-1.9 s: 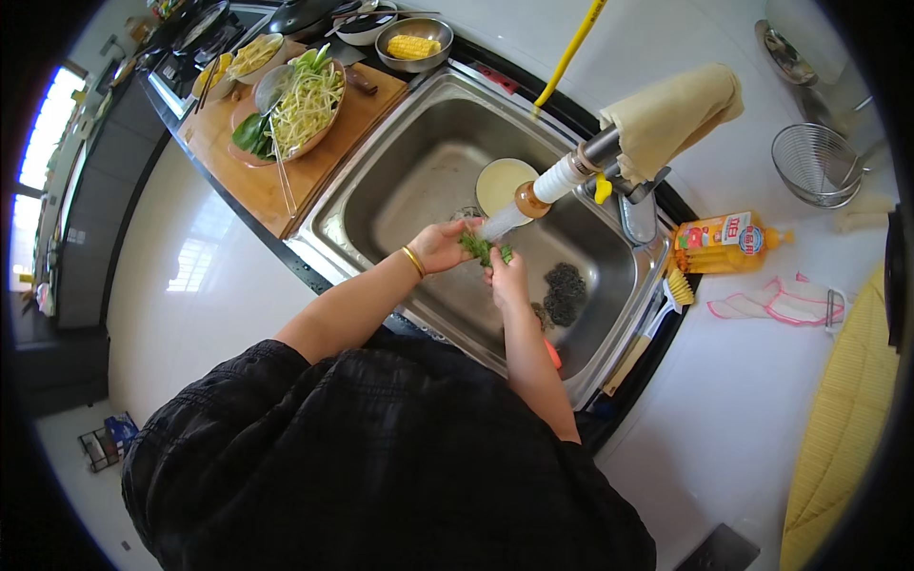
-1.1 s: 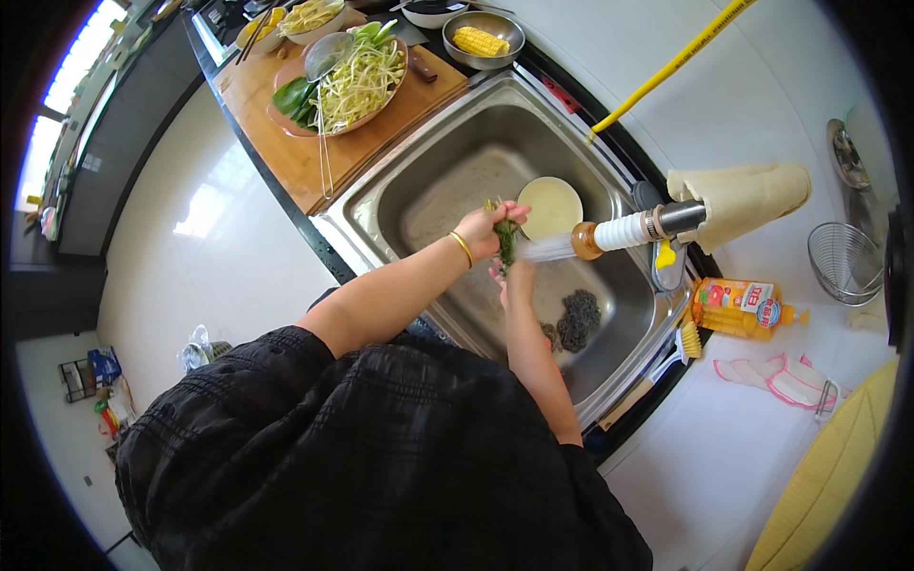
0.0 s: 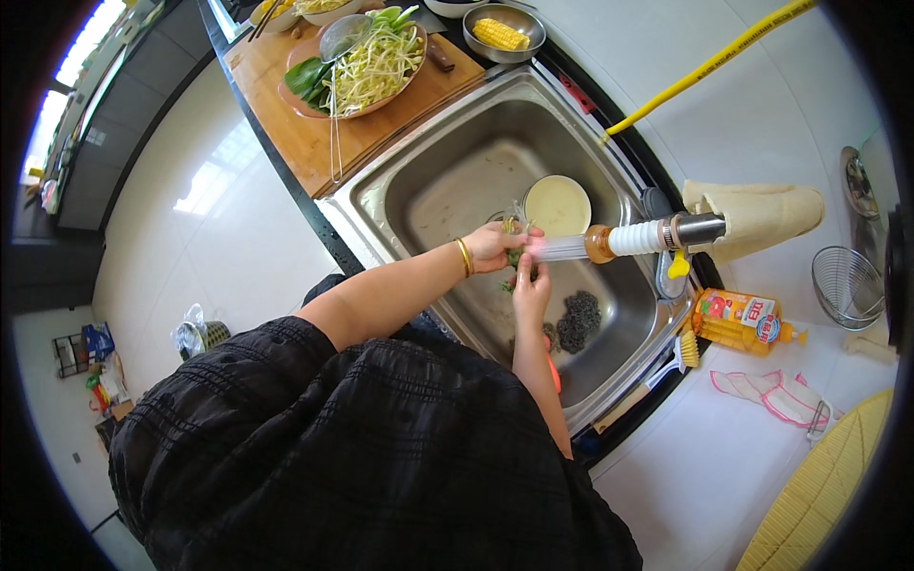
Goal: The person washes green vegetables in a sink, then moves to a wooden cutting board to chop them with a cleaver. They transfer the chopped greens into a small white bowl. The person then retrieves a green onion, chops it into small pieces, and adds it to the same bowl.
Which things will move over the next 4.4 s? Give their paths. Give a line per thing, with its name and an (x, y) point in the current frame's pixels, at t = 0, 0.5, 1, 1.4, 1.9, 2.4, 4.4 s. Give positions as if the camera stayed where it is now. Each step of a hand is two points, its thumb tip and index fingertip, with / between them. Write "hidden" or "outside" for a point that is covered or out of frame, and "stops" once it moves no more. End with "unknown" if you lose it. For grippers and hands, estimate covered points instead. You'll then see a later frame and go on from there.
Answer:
bunch of green cilantro: (514, 257) (526, 250) (520, 249) (513, 237) (520, 237) (515, 249) (508, 226)
left hand: (527, 236)/(539, 232) (531, 218)/(547, 227) (526, 217)/(536, 216) (500, 183)/(506, 186) (519, 209)/(520, 208) (512, 204)/(524, 206) (518, 217)/(516, 196)
right hand: (523, 254)/(521, 256) (526, 265)/(517, 264) (532, 258)/(530, 253) (531, 251)/(520, 246) (527, 248)/(527, 239) (539, 247)/(515, 237) (532, 263)/(535, 263)

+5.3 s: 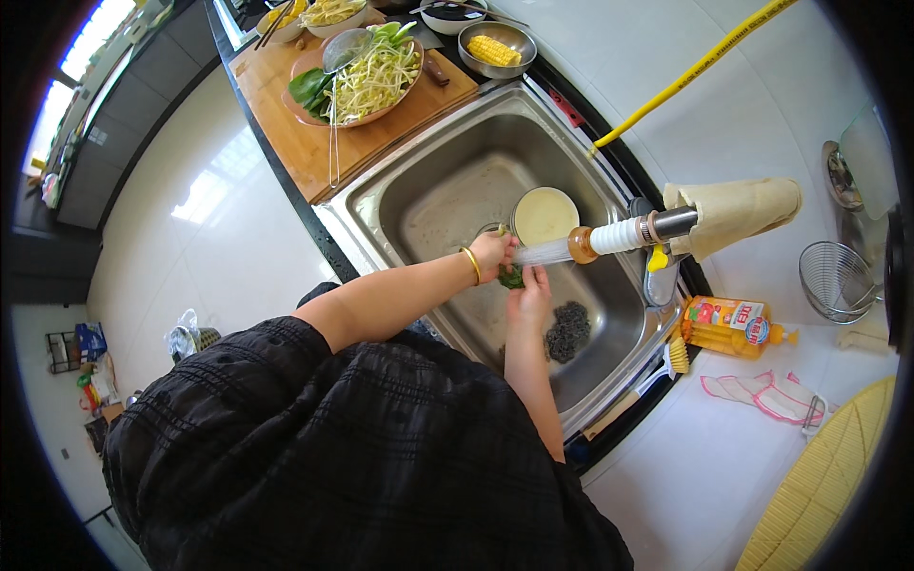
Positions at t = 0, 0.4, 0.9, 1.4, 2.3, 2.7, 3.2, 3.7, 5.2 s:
bunch of green cilantro: (510, 273) (504, 267) (496, 258) (506, 242) (489, 268) (498, 267) (479, 214) (360, 72) (308, 81)
cleaver with wooden handle: (434, 71) (434, 71) (434, 71) (434, 71) (434, 71) (434, 71) (434, 71) hidden (468, 39)
left hand: (511, 235)/(515, 244) (515, 239)/(524, 250) (511, 239)/(525, 243) (530, 216)/(532, 229) (510, 201)/(497, 236) (524, 195)/(514, 230) (485, 203)/(483, 201) (367, 43)/(376, 54) (302, 89)/(311, 85)
right hand: (529, 264)/(531, 249) (516, 260)/(512, 250) (691, 249)/(693, 246) (542, 246)/(503, 237) (467, 270)/(474, 269) (481, 251)/(489, 254) (463, 225)/(468, 225) (376, 147)/(416, 136) (465, 48)/(484, 41)

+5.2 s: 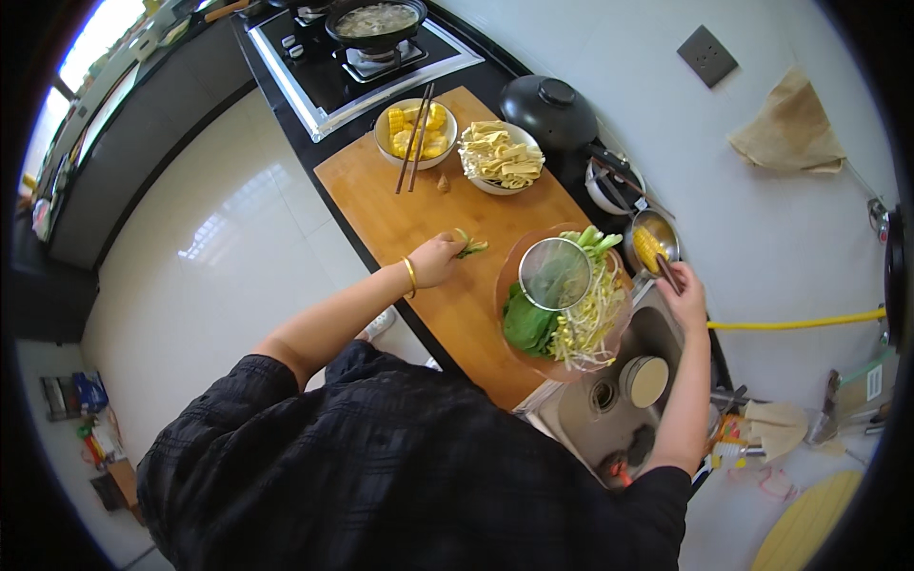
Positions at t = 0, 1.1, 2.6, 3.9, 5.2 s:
bunch of green cilantro: (463, 247) (454, 268) (462, 263) (433, 262) (420, 239)
cleaver with wooden handle: (661, 270) (491, 305) (488, 298) (474, 264) (538, 326)
left hand: (459, 258)/(465, 251) (461, 258)/(468, 253) (460, 270)/(465, 268) (434, 253)/(439, 248) (481, 277)/(490, 271)
right hand: (658, 280)/(667, 268) (464, 356)/(467, 362) (473, 342)/(478, 349) (460, 309)/(467, 313) (486, 360)/(486, 361)

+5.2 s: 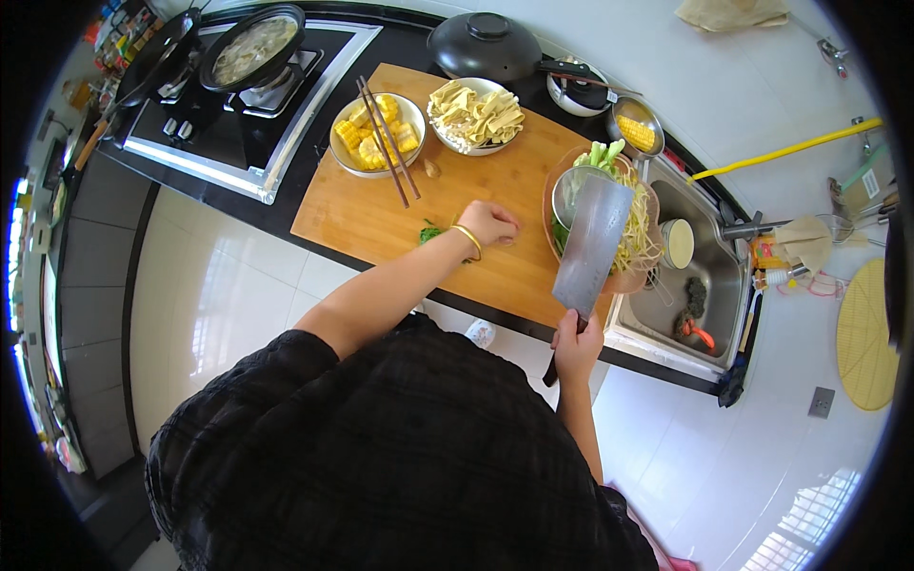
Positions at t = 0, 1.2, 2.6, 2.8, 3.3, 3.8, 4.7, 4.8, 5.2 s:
cleaver with wooden handle: (590, 254) (532, 253) hidden hidden hidden hidden (509, 224) stops
cilantro stem ends: hidden (449, 286) (360, 563) hidden hidden hidden hidden hidden hidden
left hand: (513, 237)/(515, 226) (447, 272)/(452, 266) outside/(349, 563) outside/(362, 566) (356, 565)/(354, 564) (355, 569)/outside (290, 452)/(296, 447) (300, 431)/(308, 425) (338, 357)/(348, 353)
right hand: (569, 310)/(566, 310) (554, 308)/(559, 279) outside/(341, 567) outside/(337, 565) (312, 569)/(327, 567) (305, 568)/(323, 568) (438, 341)/(430, 344) (469, 329)/(461, 327) (501, 284)/(479, 281)

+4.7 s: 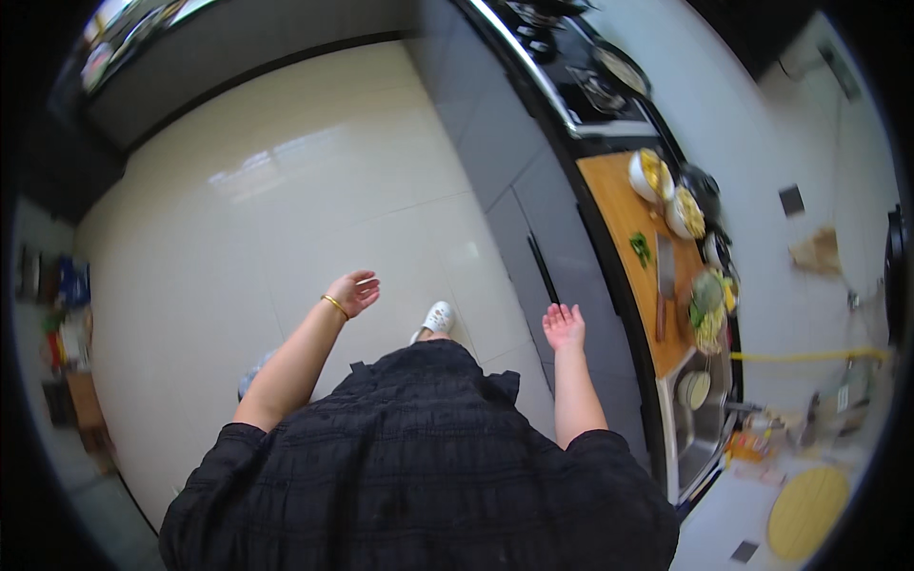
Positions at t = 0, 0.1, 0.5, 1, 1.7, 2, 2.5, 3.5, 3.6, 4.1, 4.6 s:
small white bowl: hidden hidden hidden (566, 241) (552, 249) (545, 252) (536, 257) (632, 241) (624, 244) (601, 192) (616, 192)
gray drawer with wire dish rack: (544, 274) (544, 274) (544, 274) (544, 284) (526, 288) (518, 289) stops
left hand: (366, 270)/(372, 274) (411, 263)/(417, 267) (511, 250)/(514, 256) (538, 227)/(530, 230) (550, 244)/(560, 246) (516, 270)/(519, 274) (522, 276)/(524, 283) (623, 234)/(627, 215) (613, 237)/(613, 221) (584, 193)/(579, 180) (608, 174)/(601, 169)
right hand: (576, 304)/(562, 304) (596, 315)/(581, 315) (625, 309)/(602, 303) (582, 345)/(572, 333) (561, 356)/(549, 344) (581, 338)/(566, 336) (569, 312)/(561, 314) (637, 260)/(636, 257) (628, 263)/(625, 263) (645, 231)/(638, 231) (659, 215)/(648, 216)

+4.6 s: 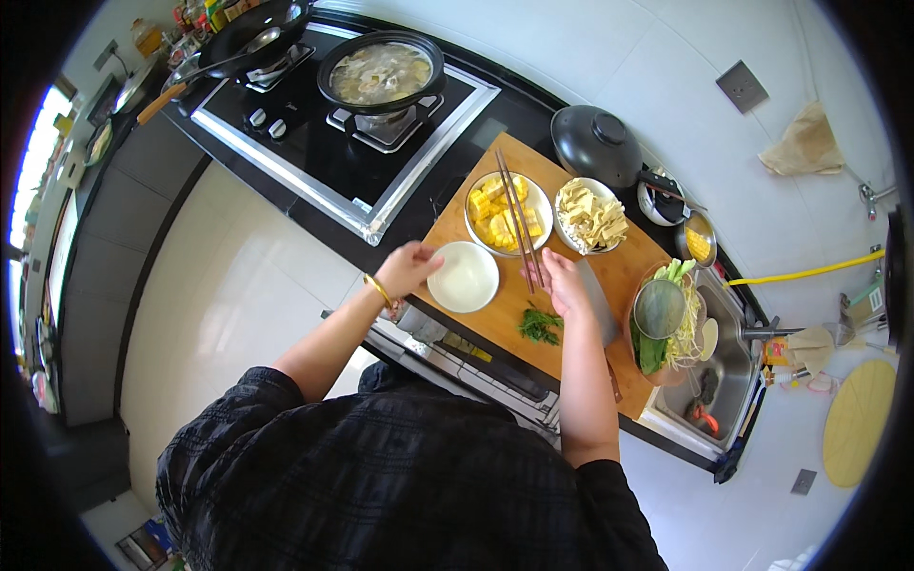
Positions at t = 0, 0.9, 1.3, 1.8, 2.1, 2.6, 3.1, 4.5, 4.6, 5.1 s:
cleaver with wooden handle: (601, 311) (601, 311) (601, 311) (586, 309) (587, 324) (582, 334) (594, 335) (565, 322) (563, 312) (584, 321)
small white bowl: (463, 277) (463, 277) (474, 268) (482, 255) stops
left hand: (441, 257)/(433, 246) (448, 219)/(448, 213) (445, 267)/(455, 251) (498, 327)/(495, 321) (536, 325)/(538, 315) (542, 327)/(541, 322) (554, 324)/(559, 311) (536, 328)/(537, 324) stops
right hand: (545, 249)/(531, 254) (559, 244)/(548, 236) (595, 336)/(600, 329) (589, 356)/(603, 337) (593, 368)/(598, 362) (602, 373)/(605, 379) (605, 377)/(608, 385) (577, 360)/(581, 370) (573, 352)/(577, 361) (591, 362)/(592, 373)

